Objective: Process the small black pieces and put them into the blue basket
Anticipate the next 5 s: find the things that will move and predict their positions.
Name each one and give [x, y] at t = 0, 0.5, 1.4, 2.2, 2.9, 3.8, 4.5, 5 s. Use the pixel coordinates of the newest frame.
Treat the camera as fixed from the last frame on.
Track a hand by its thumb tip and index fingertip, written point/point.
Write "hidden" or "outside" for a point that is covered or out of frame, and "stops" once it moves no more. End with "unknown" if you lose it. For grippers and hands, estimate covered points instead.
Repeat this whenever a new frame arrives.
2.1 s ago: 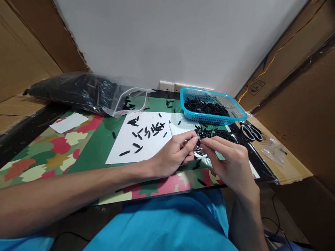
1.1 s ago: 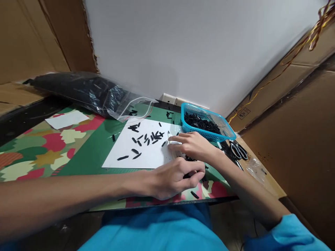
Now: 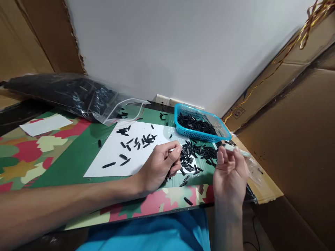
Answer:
long thin white strip: [233, 149] [227, 175] [217, 192] [209, 187] [227, 181] [205, 192] [233, 178] [231, 182]
handful of small black pieces: [170, 162] [170, 162] [170, 161] [172, 165] [172, 167] [171, 167] [171, 172] [172, 172]
left hand: [185, 145]/[175, 160] [185, 146]/[179, 160] [187, 149]/[180, 162] [189, 149]/[178, 162] [188, 149]/[183, 163] [188, 146]/[177, 160] [190, 149]/[180, 162] [191, 152]/[183, 163]
right hand: [235, 146]/[236, 149] [199, 159]/[204, 161] [192, 169]/[194, 176] [196, 157]/[197, 167] [196, 165]/[207, 172] [189, 165]/[187, 175] [201, 158]/[211, 166] [197, 165]/[209, 172]

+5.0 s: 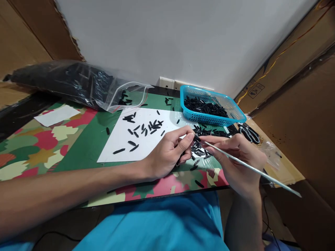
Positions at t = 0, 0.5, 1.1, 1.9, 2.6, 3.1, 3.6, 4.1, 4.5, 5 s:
long thin white strip: [251, 168] [244, 174] [225, 178] [245, 167] [241, 174] [237, 176] [236, 183] [210, 180] [241, 168] [249, 175]
handful of small black pieces: [179, 157] [178, 156] [178, 154] [179, 151] [177, 147] [177, 146] [179, 150] [176, 145] [177, 146] [183, 156]
left hand: [199, 135]/[191, 147] [197, 133]/[188, 148] [195, 132]/[187, 149] [198, 137]/[190, 149] [196, 138]/[192, 148] [194, 138]/[191, 148] [193, 143]/[190, 151] [196, 136]/[191, 148] [195, 133]/[189, 145] [196, 138]/[196, 149]
right hand: [206, 149]/[220, 156] [203, 152]/[213, 162] [200, 148]/[200, 157] [207, 144]/[214, 151] [202, 146]/[210, 157] [200, 147]/[206, 155] [201, 149]/[202, 157] [200, 145]/[195, 152] [210, 138]/[215, 147] [208, 148]/[213, 153]

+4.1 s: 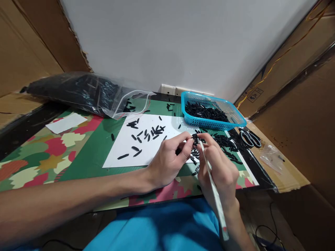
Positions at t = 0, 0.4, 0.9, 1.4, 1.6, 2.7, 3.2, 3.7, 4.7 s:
long thin white strip: [213, 185] [243, 173] [250, 179] [254, 178] [253, 177] [228, 183] [258, 168] [256, 169] [230, 182]
handful of small black pieces: [179, 150] [180, 151] [185, 161] [183, 167] [183, 167] [174, 161] [183, 165] [184, 165] [178, 162]
left hand: [197, 141]/[193, 153] [196, 138]/[191, 150] [198, 144]/[198, 154] [198, 143]/[198, 154] [199, 142]/[197, 155] [195, 141]/[184, 150] [202, 143]/[190, 157] [200, 143]/[194, 157] [193, 136]/[187, 151]
right hand: [202, 150]/[197, 157] [212, 143]/[216, 151] [209, 153]/[215, 158] [209, 158]/[221, 166] [209, 159]/[222, 167] [200, 155]/[204, 170] [213, 152]/[224, 160] [212, 155]/[224, 162] [200, 152]/[203, 164]

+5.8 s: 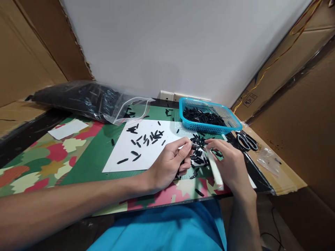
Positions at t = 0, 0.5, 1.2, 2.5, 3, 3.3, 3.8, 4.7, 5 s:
long thin white strip: [215, 169] [193, 172] [173, 144] [170, 141] stops
handful of small black pieces: [181, 166] [177, 160] [184, 184] [183, 174] [184, 176] [184, 174] [183, 174] [182, 174] [181, 173]
small black piece: hidden hidden hidden [203, 150] [198, 152] [197, 153] [195, 153] hidden hidden
left hand: [196, 142]/[188, 156] [187, 137]/[183, 153] [207, 176]/[195, 190] [195, 147]/[190, 163] [196, 150]/[191, 167] [196, 149]/[191, 165] [193, 148]/[193, 164] [196, 149]/[193, 158] [196, 149]/[194, 161]
right hand: [210, 149]/[206, 151] [201, 152]/[194, 156] [185, 132]/[170, 135] [207, 147]/[207, 140] [203, 149]/[201, 146] [202, 152]/[198, 156] [200, 154]/[197, 153] [210, 132]/[208, 127] [199, 155]/[196, 155]

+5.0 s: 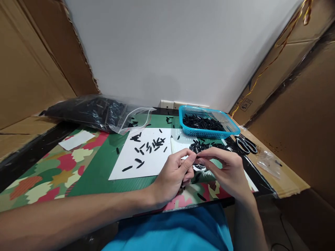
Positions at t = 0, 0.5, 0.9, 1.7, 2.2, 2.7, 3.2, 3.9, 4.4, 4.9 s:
handful of small black pieces: [183, 178] [185, 178] [185, 178] [186, 178] [185, 176] [183, 175] [182, 170] [181, 168] [185, 173] [186, 174]
small black piece: [197, 158] [199, 159] [198, 158] [198, 159] [260, 128] hidden hidden hidden hidden hidden
left hand: [196, 154]/[195, 165] [198, 153]/[194, 166] [196, 153]/[194, 163] [196, 154]/[193, 166] [195, 151]/[192, 166] [190, 146]/[190, 160] [187, 146]/[189, 160] [185, 147]/[186, 158] [194, 149]/[192, 162] [197, 150]/[195, 163]
right hand: [200, 160]/[197, 160] [202, 160]/[202, 159] [201, 161]/[201, 159] [201, 161]/[201, 161] [259, 131]/[259, 130] [196, 168]/[195, 171] [183, 184]/[181, 185] [184, 177]/[180, 181] [202, 152]/[203, 156] [199, 151]/[200, 154]

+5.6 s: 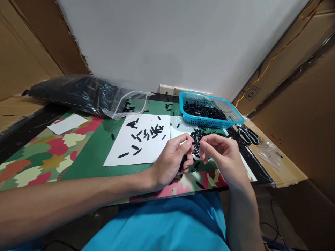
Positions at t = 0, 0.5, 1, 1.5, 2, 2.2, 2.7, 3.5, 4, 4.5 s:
left hand: [195, 138]/[192, 153] [194, 138]/[190, 155] [194, 138]/[189, 155] [198, 142]/[193, 158] [201, 143]/[192, 158] stops
right hand: [199, 142]/[199, 148] [198, 139]/[200, 150] [198, 139]/[199, 150] [195, 143]/[196, 157] stops

